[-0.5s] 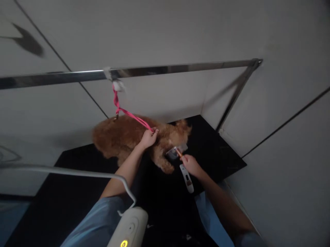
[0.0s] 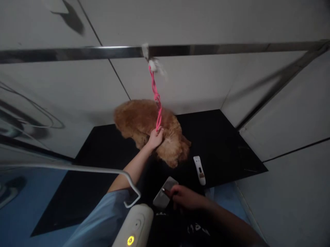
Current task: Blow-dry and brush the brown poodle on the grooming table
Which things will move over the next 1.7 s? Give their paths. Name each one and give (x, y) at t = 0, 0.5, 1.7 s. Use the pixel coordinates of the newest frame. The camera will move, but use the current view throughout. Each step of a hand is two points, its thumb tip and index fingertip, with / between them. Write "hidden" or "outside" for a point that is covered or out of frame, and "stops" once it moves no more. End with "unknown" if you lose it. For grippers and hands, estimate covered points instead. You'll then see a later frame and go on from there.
slicker brush with orange handle: (167, 193) (160, 144) (164, 132)
brown poodle: (151, 127) hidden (131, 128)
pink grooming leash: (157, 99) hidden (121, 94)
right hand: (170, 183)/(170, 183) (156, 167)/(156, 168) (158, 136)/(156, 138)

